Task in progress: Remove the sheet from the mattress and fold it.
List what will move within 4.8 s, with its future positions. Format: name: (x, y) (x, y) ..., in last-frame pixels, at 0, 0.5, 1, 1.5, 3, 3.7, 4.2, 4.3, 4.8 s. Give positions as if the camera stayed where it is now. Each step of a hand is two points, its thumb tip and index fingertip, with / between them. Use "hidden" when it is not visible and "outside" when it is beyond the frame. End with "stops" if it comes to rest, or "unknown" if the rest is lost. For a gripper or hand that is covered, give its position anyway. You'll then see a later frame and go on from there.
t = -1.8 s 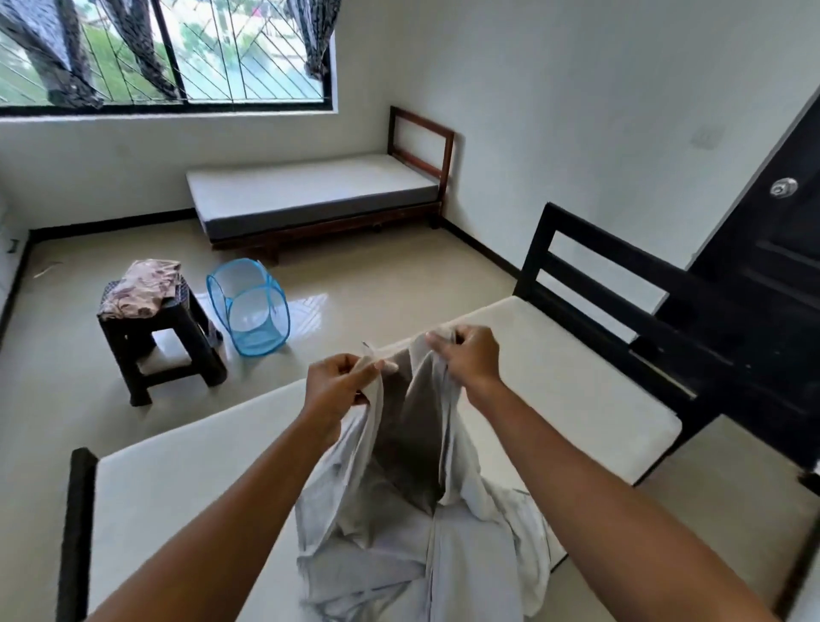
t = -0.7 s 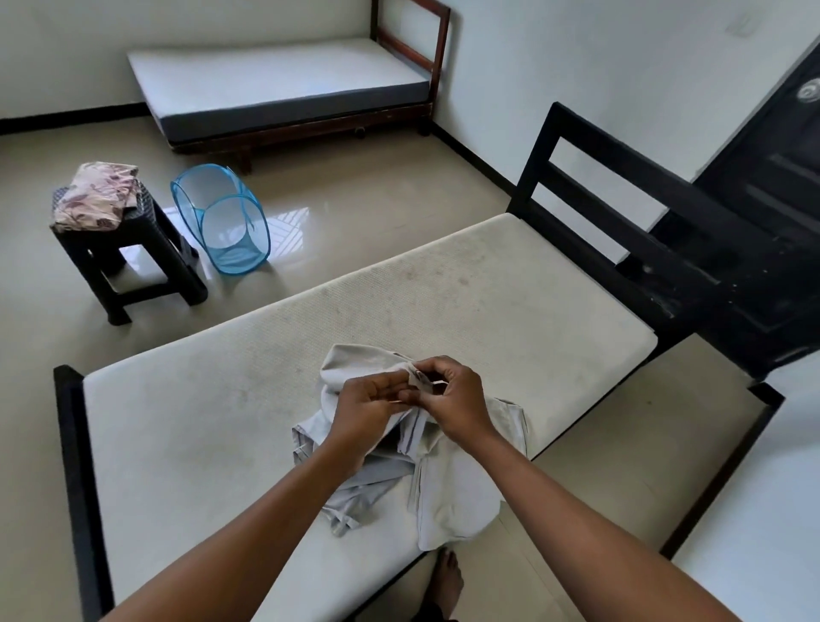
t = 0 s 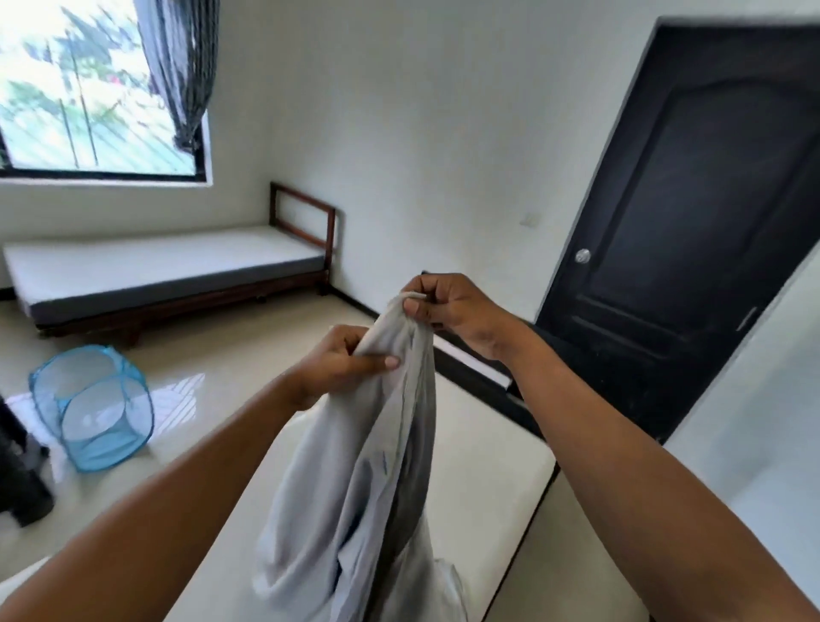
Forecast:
light grey bed sheet: (365, 481) (337, 313) (361, 394) (403, 416) (395, 421) (401, 421) (390, 456) (382, 466) (373, 463)
left hand: (397, 371)/(381, 370) (327, 90)/(318, 102) (386, 356)/(376, 309) (410, 309)/(398, 301) (399, 355)/(386, 330) (349, 379)/(358, 390) (375, 315)/(375, 327) (382, 325)/(388, 332) (345, 378)/(346, 366)
right hand: (405, 308)/(404, 310) (373, 54)/(369, 58) (390, 168)/(379, 165) (429, 224)/(425, 227) (467, 203)/(458, 200) (496, 218)/(489, 214) (430, 307)/(424, 286) (399, 338)/(387, 307) (420, 316)/(389, 308)

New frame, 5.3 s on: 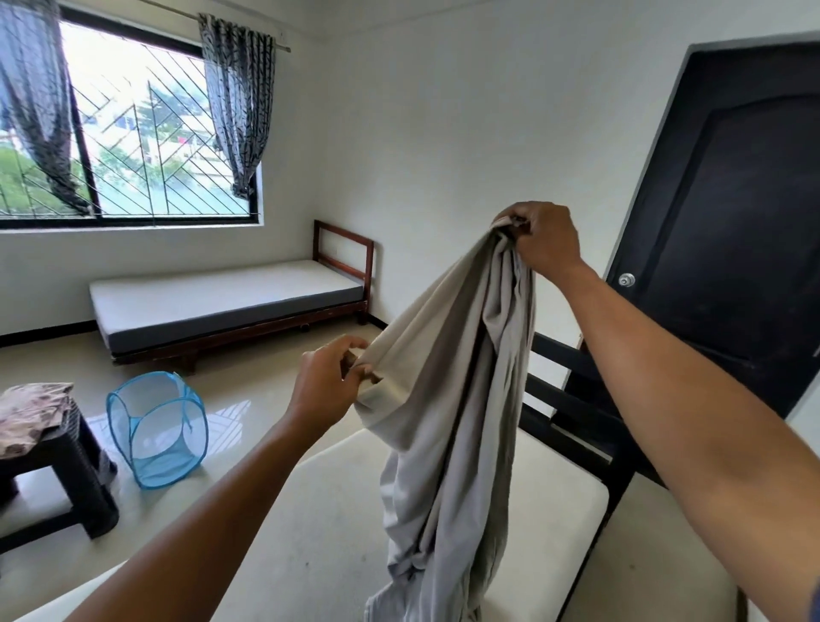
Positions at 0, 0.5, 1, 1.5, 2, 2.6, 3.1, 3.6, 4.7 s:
light grey bed sheet: (448, 423) (452, 458) (449, 427) (447, 458) (437, 528) (449, 591) (472, 481) (512, 313) (384, 568)
left hand: (373, 367)/(372, 350) (362, 423)/(388, 416) (338, 345)/(326, 357) (341, 328)/(351, 305) (418, 396)/(391, 409) (379, 513)/(375, 510) (462, 401)/(467, 400) (497, 213)/(507, 205) outside
right hand: (516, 235)/(497, 224) (529, 267)/(509, 256) (538, 275)/(526, 269) (571, 304)/(558, 301) (505, 443)/(533, 425) (558, 539)/(568, 539) (526, 422)/(522, 422) (567, 222)/(568, 224) outside

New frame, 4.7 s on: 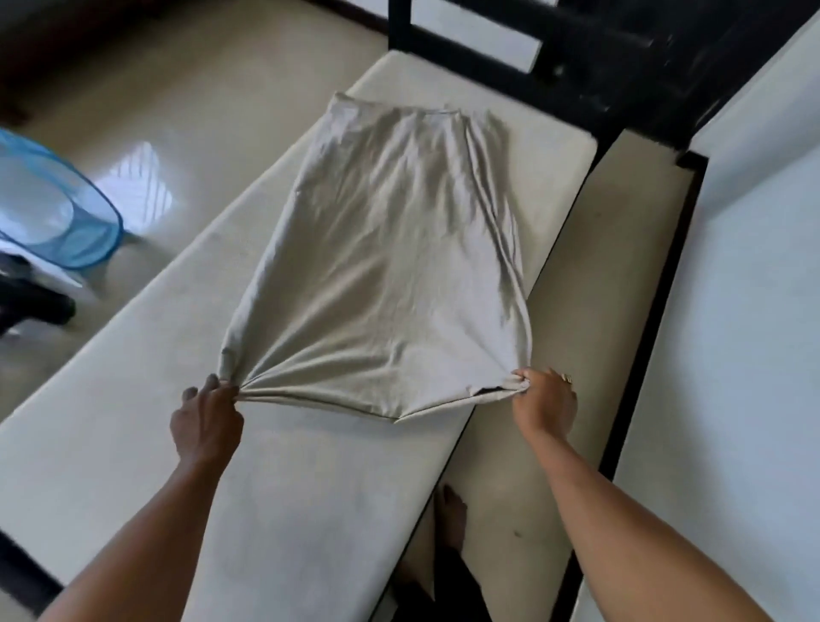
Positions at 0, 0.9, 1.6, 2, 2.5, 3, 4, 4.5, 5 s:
light grey bed sheet: (384, 269) (393, 268) (390, 241) (386, 244) (413, 206) (403, 212) (384, 233) (371, 259) (358, 286)
left hand: (214, 424)/(233, 408) (319, 299)/(315, 305) (366, 289)/(357, 274) (378, 279)/(365, 265) (452, 193)/(448, 184) (458, 179)/(459, 164) (463, 166)/(457, 153) (465, 220)/(459, 209) (478, 298)/(473, 286)
right hand: (526, 394)/(516, 378) (480, 312)/(477, 315) (493, 239)/(494, 244) (503, 247)/(501, 249) (523, 198)/(524, 204) (510, 155)/(510, 159) (507, 141)/(517, 139) (500, 196)/(507, 203) (492, 282)/(499, 284)

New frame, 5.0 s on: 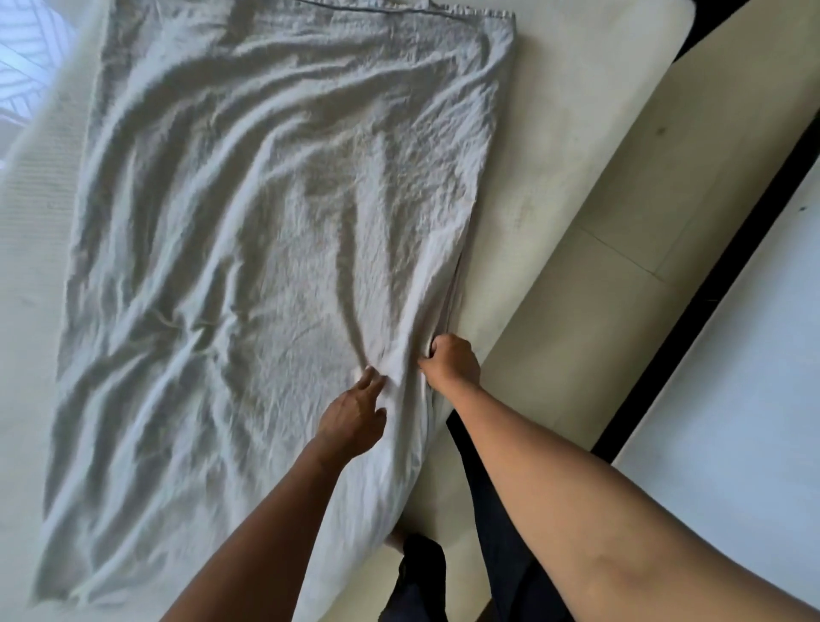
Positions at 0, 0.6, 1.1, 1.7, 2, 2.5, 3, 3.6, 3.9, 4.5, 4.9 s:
light grey bed sheet: (263, 282) (263, 319) (317, 284) (317, 284) (317, 284) (317, 284) (317, 284) (317, 284) (317, 284) (222, 383) (244, 354)
left hand: (384, 408)/(384, 371) (330, 575)/(331, 524) (253, 575)/(251, 533) (137, 466)/(139, 433) (188, 270)/(165, 225) (207, 208)/(141, 96) (207, 211)/(154, 97) (190, 406)/(158, 388) (78, 555)/(45, 555) (146, 616)/(151, 600) (115, 452)/(108, 434)
right hand: (419, 359)/(433, 358) (413, 498)/(426, 503) (361, 472)/(367, 463) (225, 368)/(235, 341) (217, 216)/(196, 184) (181, 56)/(163, 18) (187, 101)/(178, 53) (261, 349)/(235, 312) (156, 490)/(122, 464) (221, 579)/(233, 566) (251, 411)/(257, 369)

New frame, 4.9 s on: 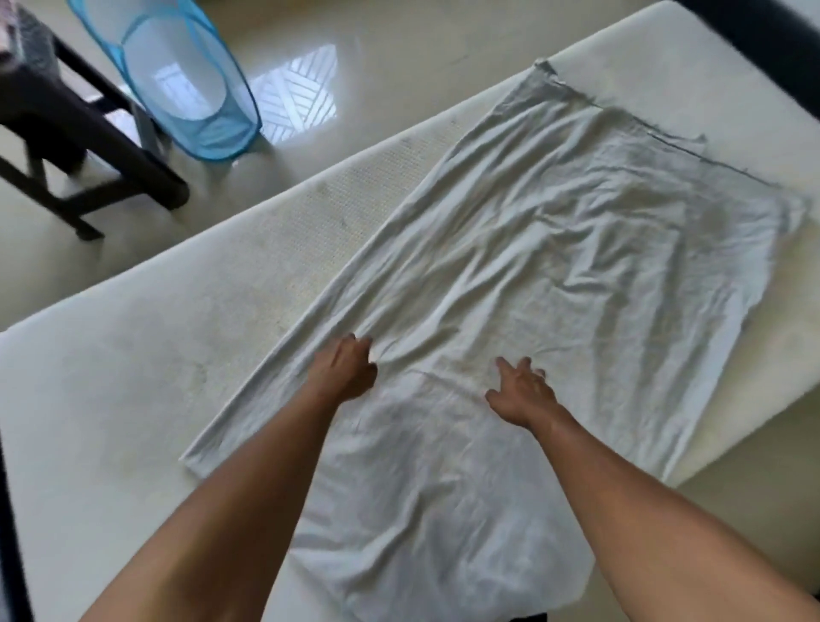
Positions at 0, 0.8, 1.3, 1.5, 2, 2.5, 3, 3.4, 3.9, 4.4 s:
light grey bed sheet: (506, 340) (549, 334) (551, 351) (578, 353) outside hidden outside outside (809, 108) (625, 299)
left hand: (371, 363)/(364, 346) (441, 286)/(433, 282) (478, 287)/(465, 292) (499, 280)/(479, 282) outside unknown
right hand: (489, 391)/(500, 360) (638, 393)/(650, 386) (634, 393)/(640, 405) (687, 377)/(688, 384) unknown

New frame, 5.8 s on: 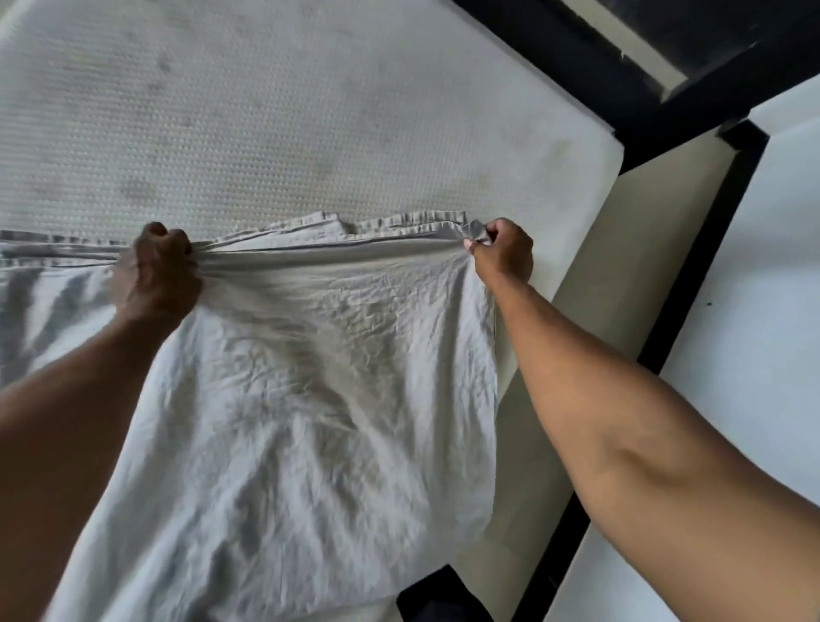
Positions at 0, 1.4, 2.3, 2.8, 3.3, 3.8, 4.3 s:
light grey bed sheet: (288, 417) (215, 468) (196, 488) (212, 457) (229, 438) (237, 462) outside
left hand: (183, 268)/(184, 256) outside outside outside (194, 591)/(205, 601) (244, 589)/(240, 594) outside
right hand: (470, 239)/(483, 238) (89, 452)/(61, 406) outside (128, 475)/(97, 443) (280, 393)/(270, 363) (241, 308)/(252, 253) outside

